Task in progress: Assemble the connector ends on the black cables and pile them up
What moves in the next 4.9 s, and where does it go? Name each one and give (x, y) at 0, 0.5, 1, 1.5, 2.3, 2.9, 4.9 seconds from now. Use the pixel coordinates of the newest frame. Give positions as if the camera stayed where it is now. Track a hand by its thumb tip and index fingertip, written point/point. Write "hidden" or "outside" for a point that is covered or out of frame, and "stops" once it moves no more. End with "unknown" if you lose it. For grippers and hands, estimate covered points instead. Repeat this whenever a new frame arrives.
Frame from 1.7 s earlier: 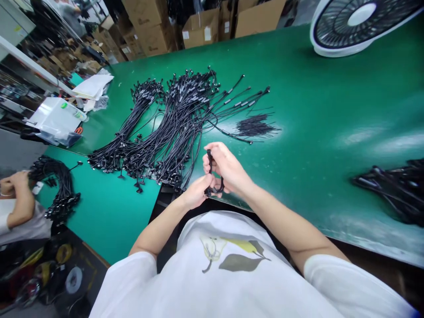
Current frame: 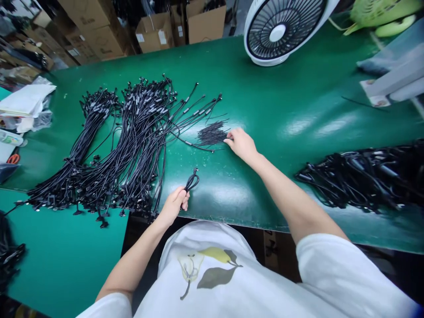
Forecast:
black cable with connectors: (190, 184) (194, 184) (184, 204) (180, 193) (181, 185) (191, 186) hidden
black twist tie: (225, 135) (195, 190) (187, 193) (179, 197) (182, 188) hidden hidden
left hand: (188, 191)/(188, 198) (191, 190)/(196, 183) (187, 198)/(188, 204) (178, 193)/(182, 201) (166, 202)/(185, 208) (186, 193)/(193, 186) (133, 164)/(133, 164)
right hand: (223, 141)/(226, 144) (199, 186)/(198, 187) (186, 207)/(183, 202) (184, 199)/(187, 200) (185, 190)/(188, 194) (186, 195)/(195, 202) (251, 163)/(245, 159)

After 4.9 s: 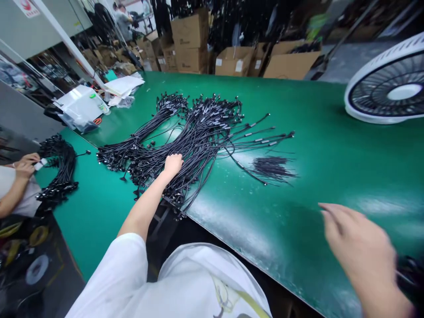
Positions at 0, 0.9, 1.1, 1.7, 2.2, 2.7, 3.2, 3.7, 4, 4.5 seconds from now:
black cable with connectors: hidden (193, 111) (214, 129) (243, 210) (246, 181) (218, 196) (234, 206) (225, 192) (224, 190) (233, 202)
left hand: (183, 158)/(182, 159) (131, 161)/(136, 163) (153, 179)/(153, 179) (220, 205)/(220, 217) (190, 182)/(196, 189) (200, 183)/(207, 176) (227, 198)/(227, 208) (208, 185)/(210, 198) (209, 183)/(213, 196) (224, 203)/(220, 216)
right hand: (329, 214)/(317, 206) (205, 94)/(210, 93) (270, 105)/(273, 106) (269, 209)/(271, 208) (331, 196)/(315, 182) (243, 237)/(249, 245) (248, 190)/(240, 201) (222, 207)/(230, 187) (220, 204)/(237, 181) (246, 184)/(241, 179)

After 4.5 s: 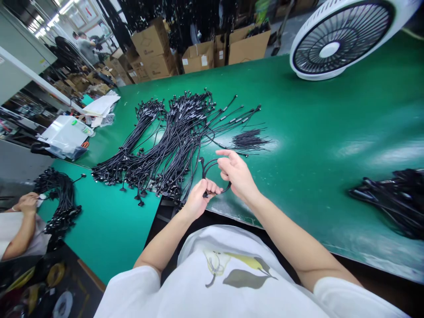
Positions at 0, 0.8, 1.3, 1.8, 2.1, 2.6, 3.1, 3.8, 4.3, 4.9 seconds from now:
black cable with connectors: (213, 175) (217, 191) (227, 186) (227, 197) (224, 181) (231, 178) (253, 180) (231, 187) (217, 158) (222, 179)
left hand: (206, 178)/(208, 191) (229, 205)/(226, 200) (230, 198)/(229, 192) (230, 190)/(238, 200) (226, 183)/(228, 192) (222, 185)/(224, 179) (233, 192)/(237, 199) (224, 189)/(228, 197) (175, 161)/(183, 152) (221, 187)/(228, 191)
right hand: (218, 157)/(216, 155) (215, 184)/(210, 173) (218, 182)/(218, 178) (224, 169)/(228, 188) (220, 170)/(219, 172) (248, 171)/(248, 169) (246, 187)/(238, 175) (244, 187)/(248, 194) (266, 178)/(258, 174) (231, 182)/(230, 178)

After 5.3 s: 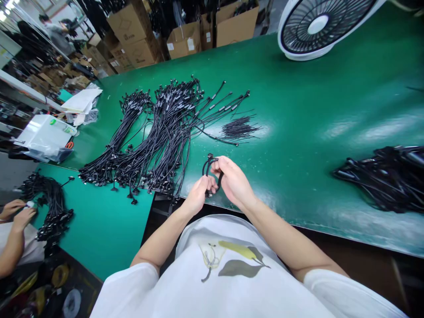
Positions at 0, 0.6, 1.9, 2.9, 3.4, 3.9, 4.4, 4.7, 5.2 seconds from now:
black cable with connectors: (212, 175) (223, 182) (218, 168) (208, 166) (204, 165) (204, 179) (214, 178) (218, 172) (236, 166)
black twist tie: hidden hidden hidden hidden (203, 170) (204, 179) (214, 177) (223, 173) (236, 166)
left hand: (206, 174)/(208, 188) (220, 183)/(222, 193) (215, 173)/(217, 181) (218, 183)/(219, 190) (197, 160)/(207, 162) (191, 160)/(215, 173) (216, 185)/(217, 176) (220, 172)/(224, 163) (234, 167)/(237, 161)
right hand: (220, 155)/(218, 165) (230, 145)/(221, 162) (281, 144)/(279, 142) (221, 186)/(220, 185) (206, 170)/(208, 173) (208, 179)/(210, 184) (220, 175)/(220, 181) (221, 180)/(215, 175) (246, 172)/(240, 166)

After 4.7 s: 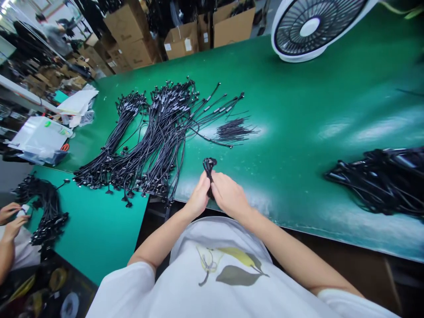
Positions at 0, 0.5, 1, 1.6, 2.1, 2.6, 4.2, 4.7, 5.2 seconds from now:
black cable with connectors: (210, 176) (228, 169) (233, 168) (327, 159) hidden hidden hidden hidden hidden
black cable with connectors: hidden hidden hidden hidden hidden hidden hidden (34, 231) (230, 201)
black twist tie: (214, 176) (228, 169) hidden hidden hidden hidden hidden hidden hidden
left hand: (211, 176)/(216, 167) (224, 170)/(227, 165) (225, 156)/(227, 154) (214, 165)/(213, 163) (184, 170)/(186, 166) (145, 161)/(145, 159) unknown
right hand: (213, 184)/(207, 178) (238, 175)/(232, 169) (234, 173)/(232, 163) (330, 165)/(334, 164) unknown

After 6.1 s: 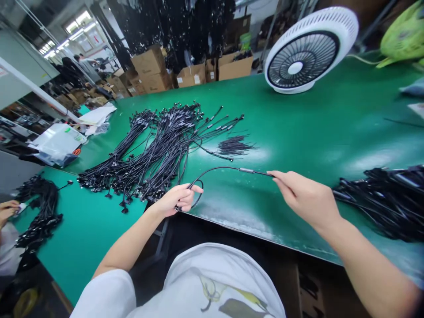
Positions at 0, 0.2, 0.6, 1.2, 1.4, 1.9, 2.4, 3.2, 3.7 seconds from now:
black cable with connectors: (212, 170) (196, 170) (195, 187) (211, 190) (218, 197) (216, 205) (221, 204) (222, 206) (233, 199)
left hand: (193, 190)/(200, 192) (175, 181)/(183, 183) (194, 192)/(201, 200) (201, 191)/(205, 202) (210, 196)/(210, 209) (220, 209)/(222, 219) (228, 216)/(229, 225) (223, 204)/(222, 214) (224, 197)/(222, 206)
right hand: (276, 178)/(270, 170) (257, 179)/(252, 173) (196, 191)/(200, 195) (221, 182)/(220, 191) (227, 182)/(225, 193) (218, 184)/(213, 186) (211, 186)/(213, 187) (227, 206)/(222, 201) (241, 166)/(237, 174)

